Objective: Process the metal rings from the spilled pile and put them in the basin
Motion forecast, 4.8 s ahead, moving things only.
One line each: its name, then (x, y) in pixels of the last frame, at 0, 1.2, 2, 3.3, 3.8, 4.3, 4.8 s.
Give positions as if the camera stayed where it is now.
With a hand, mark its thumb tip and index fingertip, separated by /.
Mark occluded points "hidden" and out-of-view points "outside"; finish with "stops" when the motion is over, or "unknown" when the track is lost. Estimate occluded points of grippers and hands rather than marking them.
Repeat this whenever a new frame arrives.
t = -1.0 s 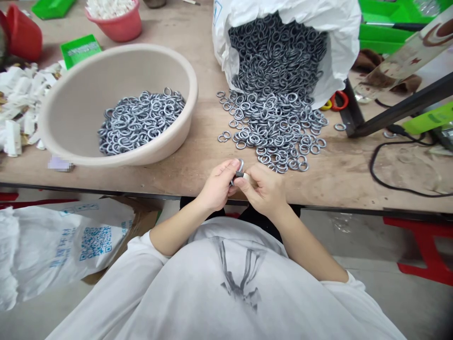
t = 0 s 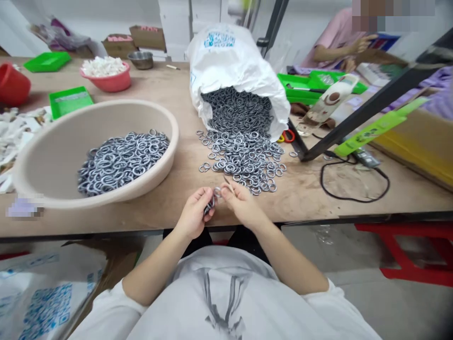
small knife with cream handle: (229, 184) (221, 200) (233, 161) (221, 197) (235, 168) (241, 177) (237, 182)
handful of gray metal rings: (210, 203) (214, 201) (199, 203) (212, 201) (211, 205) (212, 204) (219, 199)
left hand: (215, 188)/(213, 196) (220, 188)/(215, 201) (204, 186)/(206, 194) (218, 186)/(216, 197) (217, 192)/(213, 202) (220, 187)/(213, 198) (229, 190)/(224, 190)
right hand: (219, 186)/(220, 195) (214, 205)/(226, 212) (224, 162)/(226, 168) (216, 202)/(231, 212) (227, 173)/(231, 169) (231, 175)/(233, 182) (228, 180)/(226, 186)

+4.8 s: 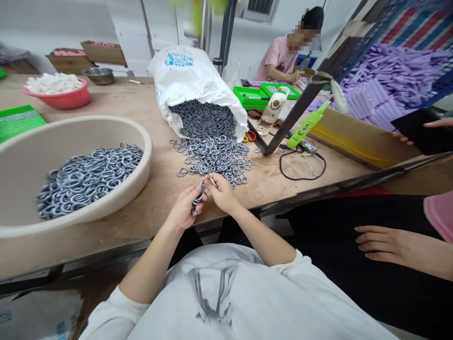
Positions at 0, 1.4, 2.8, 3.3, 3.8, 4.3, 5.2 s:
small knife with cream handle: (212, 180) hidden (198, 168) (189, 168) (210, 172) (205, 177) hidden
handful of gray metal rings: (198, 197) (199, 195) (93, 163) hidden hidden hidden hidden
gray metal ring: hidden hidden hidden hidden (200, 181) (197, 180) (193, 192)
left hand: (205, 187)/(202, 189) (205, 179)/(201, 191) (95, 163)/(102, 143) (123, 164)/(124, 163) (201, 174)/(201, 188) (197, 170)/(196, 191) (193, 184)/(189, 204)
right hand: (203, 179)/(203, 185) (199, 176)/(198, 184) (191, 173)/(195, 168) (188, 170)/(191, 173) (199, 172)/(207, 182) (203, 176)/(208, 187) (207, 165)/(215, 180)

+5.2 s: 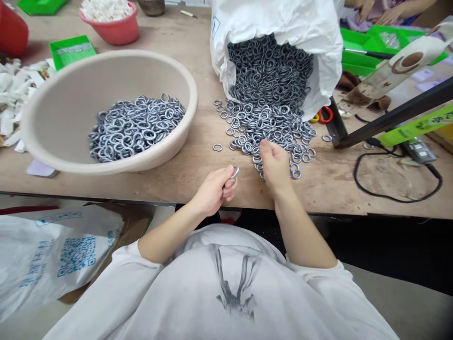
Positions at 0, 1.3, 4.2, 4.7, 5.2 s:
small knife with cream handle: hidden hidden (350, 176) (334, 168) (310, 169)
left hand: (238, 163)/(225, 184) (246, 165)/(241, 176) unknown
right hand: (261, 142)/(262, 163) (240, 169)/(234, 156) (406, 136)/(418, 127) (334, 170)/(334, 169) unknown

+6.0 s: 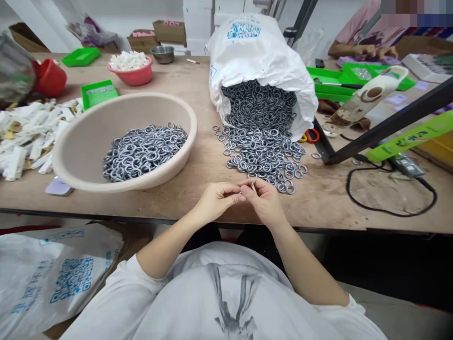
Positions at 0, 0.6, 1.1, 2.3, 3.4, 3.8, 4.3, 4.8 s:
small knife with cream handle: (253, 188) (252, 182) (248, 181) hidden (250, 190) (249, 190) (241, 171) (236, 157)
small bunch of gray metal rings: (239, 174) (235, 183) (231, 181) (241, 203) (233, 184) (232, 192) (240, 210) (208, 193)
left hand: (248, 197)/(248, 198) (243, 190)/(238, 179) (236, 176)/(234, 182) (242, 191)/(233, 205) (229, 180)/(233, 192) (235, 187)/(231, 202) (240, 200)/(234, 215) (214, 183)/(217, 184)
right hand: (240, 185)/(239, 187) (248, 184)/(242, 186) (245, 185)/(238, 184) (245, 177)/(253, 192) (232, 187)/(234, 190) (237, 188)/(238, 193) (240, 176)/(247, 191) (234, 160)/(236, 160)

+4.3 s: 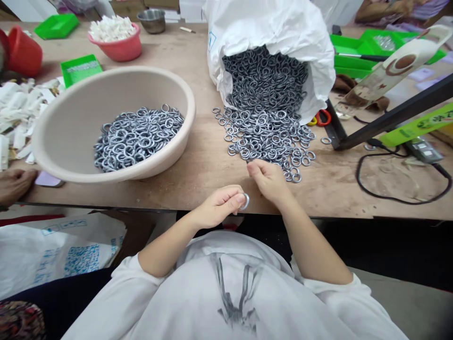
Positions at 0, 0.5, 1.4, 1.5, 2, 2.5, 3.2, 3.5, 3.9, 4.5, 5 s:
small knife with cream handle: (244, 157) (238, 144) (257, 163) (253, 173) (252, 176) (234, 148) (249, 173) (246, 175) (238, 183) (247, 167) (250, 173)
small bunch of gray metal rings: (244, 201) (209, 183) (234, 170) (235, 170) (232, 170) (216, 171) (230, 190) (229, 182) (230, 186) (213, 183) (235, 185)
left hand: (244, 191)/(237, 207) (216, 173)/(218, 173) (239, 166)/(234, 175) (240, 166)/(234, 176) (238, 166)/(232, 175) (216, 160)/(215, 167) (239, 170)/(239, 180) (236, 170)/(230, 186) (240, 176)/(232, 189) (220, 172)/(222, 174) (244, 170)/(237, 182)
right hand: (244, 164)/(251, 181) (237, 147)/(239, 147) (246, 165)/(245, 166) (240, 171)/(239, 170) (236, 174)/(236, 176) (233, 149)/(218, 158) (235, 174)/(233, 171) (243, 176)/(245, 188) (237, 182)/(242, 196) (244, 168)/(244, 171) (240, 167)/(237, 175)

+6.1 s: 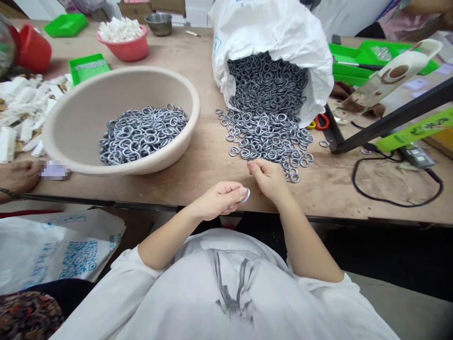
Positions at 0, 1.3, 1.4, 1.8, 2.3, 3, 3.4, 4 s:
small knife with cream handle: hidden (245, 170) (249, 170) (246, 166) (252, 162) (239, 174) (233, 166) (225, 155)
small bunch of gray metal rings: (245, 195) (232, 171) (232, 170) (230, 183) (234, 175) (232, 179) (231, 183) hidden
left hand: (248, 184)/(237, 197) (235, 161)/(233, 170) (234, 161)/(231, 172) (242, 163)/(235, 175) (242, 159)/(235, 177) (243, 165)/(234, 179) (241, 168)/(233, 182) (155, 112)/(158, 99)
right hand: (246, 163)/(253, 179) (231, 165)/(235, 174) (232, 167)/(236, 168) (234, 166)/(230, 164) (246, 167)/(240, 173) (237, 178)/(242, 190) (247, 159)/(250, 173) (224, 155)/(224, 155)

